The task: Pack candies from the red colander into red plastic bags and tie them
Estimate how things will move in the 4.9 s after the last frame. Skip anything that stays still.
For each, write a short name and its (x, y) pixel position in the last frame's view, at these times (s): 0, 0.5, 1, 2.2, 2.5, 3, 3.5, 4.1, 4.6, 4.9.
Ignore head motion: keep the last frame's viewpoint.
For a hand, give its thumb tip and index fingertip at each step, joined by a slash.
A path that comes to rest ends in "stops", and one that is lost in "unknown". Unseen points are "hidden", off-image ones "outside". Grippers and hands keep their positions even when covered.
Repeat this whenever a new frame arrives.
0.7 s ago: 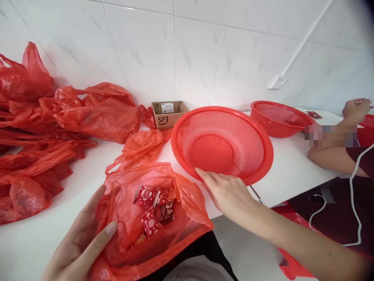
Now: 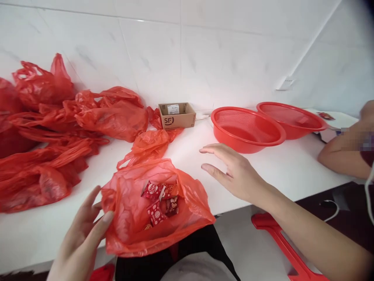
red plastic bag: (155, 209) (154, 203) (158, 193) (167, 170) (175, 166) (173, 194) (186, 176) (183, 177) (189, 174) (192, 177)
left hand: (111, 210)/(98, 188) (105, 230)/(101, 222) (47, 181)/(50, 195) (81, 162)/(79, 166) (76, 166)/(62, 182) (0, 202)/(50, 214) (129, 165)/(123, 137) (176, 152)/(172, 158) (176, 144)/(165, 150) (162, 124)/(167, 124)
right hand: (206, 167)/(201, 155) (206, 176)/(195, 171) (226, 124)/(226, 121) (241, 128)/(261, 89) (242, 129)/(264, 90) (250, 117)/(254, 96) (237, 127)/(245, 101) (242, 124)/(255, 95) (226, 132)/(227, 116) (199, 143)/(200, 146)

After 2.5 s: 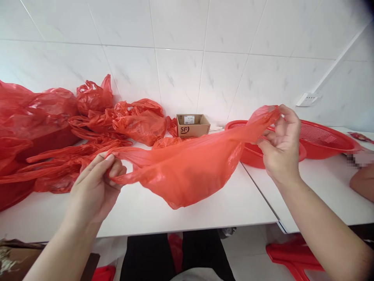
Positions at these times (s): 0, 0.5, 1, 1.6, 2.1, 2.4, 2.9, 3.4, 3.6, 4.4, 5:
red plastic bag: (190, 170) (187, 194) (199, 181) (196, 182) (202, 180) (203, 184) (224, 162) (217, 161) (217, 161) (217, 161) (223, 160)
red plastic bag: (167, 142) (167, 142) (167, 142) (167, 142) (167, 142) (167, 142) (163, 156) (153, 196) (153, 199) (168, 191) (180, 226)
left hand: (119, 158)/(110, 169) (92, 172)/(109, 187) (157, 162)/(155, 139) (192, 157)/(187, 163) (193, 150)/(182, 155) (182, 132)/(185, 132) (156, 162)/(153, 163) (150, 169)/(152, 181) (128, 182)/(131, 187) (135, 199)/(144, 182) (143, 213)/(150, 214)
right hand: (255, 142)/(277, 109) (263, 131)/(268, 113) (251, 139)/(259, 117) (256, 137)/(269, 113) (240, 143)/(242, 129) (213, 152)/(214, 154) (238, 128)/(242, 120) (169, 187)/(165, 190) (178, 198)/(174, 186) (195, 194)/(179, 183) (213, 153)/(223, 159)

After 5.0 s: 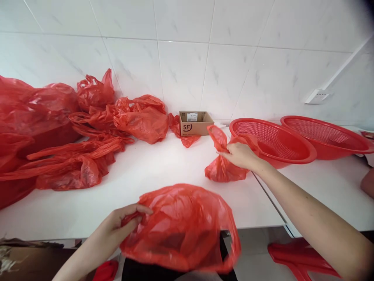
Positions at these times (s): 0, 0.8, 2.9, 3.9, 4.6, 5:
red plastic bag: (228, 160) (196, 152) (189, 162) (176, 158) stops
red plastic bag: (182, 228) (196, 211) (196, 211) (196, 211) (201, 261) (196, 227)
red polka-dot candy packet: hidden (195, 158) (197, 160) (208, 160) outside (217, 198)
left hand: (145, 214)/(152, 215) (168, 177)/(164, 164) (167, 156)/(166, 157) (145, 170)/(128, 156) (173, 245)/(173, 263) (180, 219)/(182, 214)
right hand: (218, 153)/(228, 159) (194, 175)/(196, 180) (193, 155)/(196, 163) (210, 153)/(207, 140) outside (214, 196)/(213, 188)

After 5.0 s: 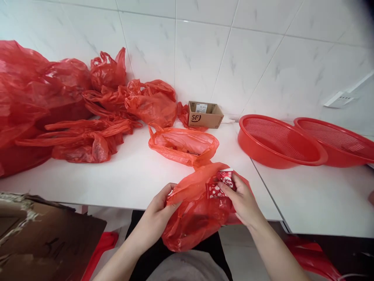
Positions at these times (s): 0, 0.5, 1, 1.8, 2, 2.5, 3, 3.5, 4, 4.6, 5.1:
red plastic bag: (196, 209) (185, 189) (177, 181) (174, 185) stops
red polka-dot candy packet: (219, 187) (185, 174) (179, 179) (179, 179) (179, 179) (179, 179) (179, 179) (179, 179) hidden hidden hidden
handful of red candy packets: hidden hidden hidden (198, 144) (199, 138) (198, 158) (196, 152) (204, 146) (176, 187) stops
left hand: (184, 197)/(186, 194) (161, 171)/(167, 168) (139, 171)/(144, 164) (159, 151)/(163, 140) (159, 150)/(161, 141) (161, 152)/(161, 138) (161, 153)/(159, 139) (159, 152)/(157, 137) (160, 151)/(158, 138) (163, 153)/(163, 141) (163, 153)/(161, 138)
right hand: (217, 183)/(216, 177) (188, 167)/(182, 160) (193, 154)/(185, 153) (194, 147)/(191, 146) (192, 128)/(188, 132) (178, 146)/(174, 146) (192, 153)/(191, 153) (196, 141)/(193, 140) (192, 141)/(188, 137) (193, 145)/(196, 143) (190, 148)/(184, 146)

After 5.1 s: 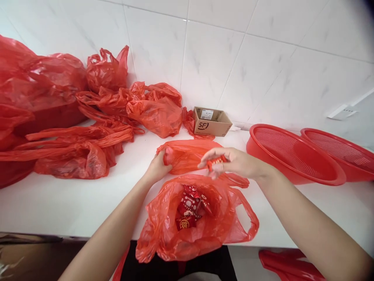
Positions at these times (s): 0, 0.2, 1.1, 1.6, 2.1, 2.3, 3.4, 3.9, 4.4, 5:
red plastic bag: (190, 156) (193, 157) (181, 140) (66, 127) outside outside outside hidden hidden hidden
small orange-red candy: (217, 163) (195, 230) stops
left hand: (169, 166)/(167, 148) (170, 166)/(168, 149) (170, 147)/(177, 136) unknown
right hand: (211, 169)/(201, 164) (209, 191)/(198, 188) (187, 149)/(185, 132) (130, 151)/(131, 150) outside outside outside outside (13, 167)/(7, 165) outside

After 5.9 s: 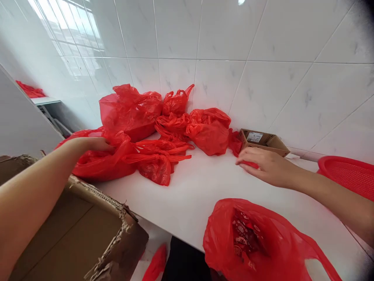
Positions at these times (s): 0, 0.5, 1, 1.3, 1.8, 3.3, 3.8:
red plastic bag: (257, 242) (257, 242) (260, 245) (265, 230) (263, 202) (272, 217) (251, 200)
large stuffed red plastic bag: (112, 162) (140, 175) stops
right hand: (241, 165)/(236, 167) (307, 251)/(295, 217) (367, 280)/(330, 238) outside outside (304, 165)/(297, 148) (303, 172)/(278, 163)

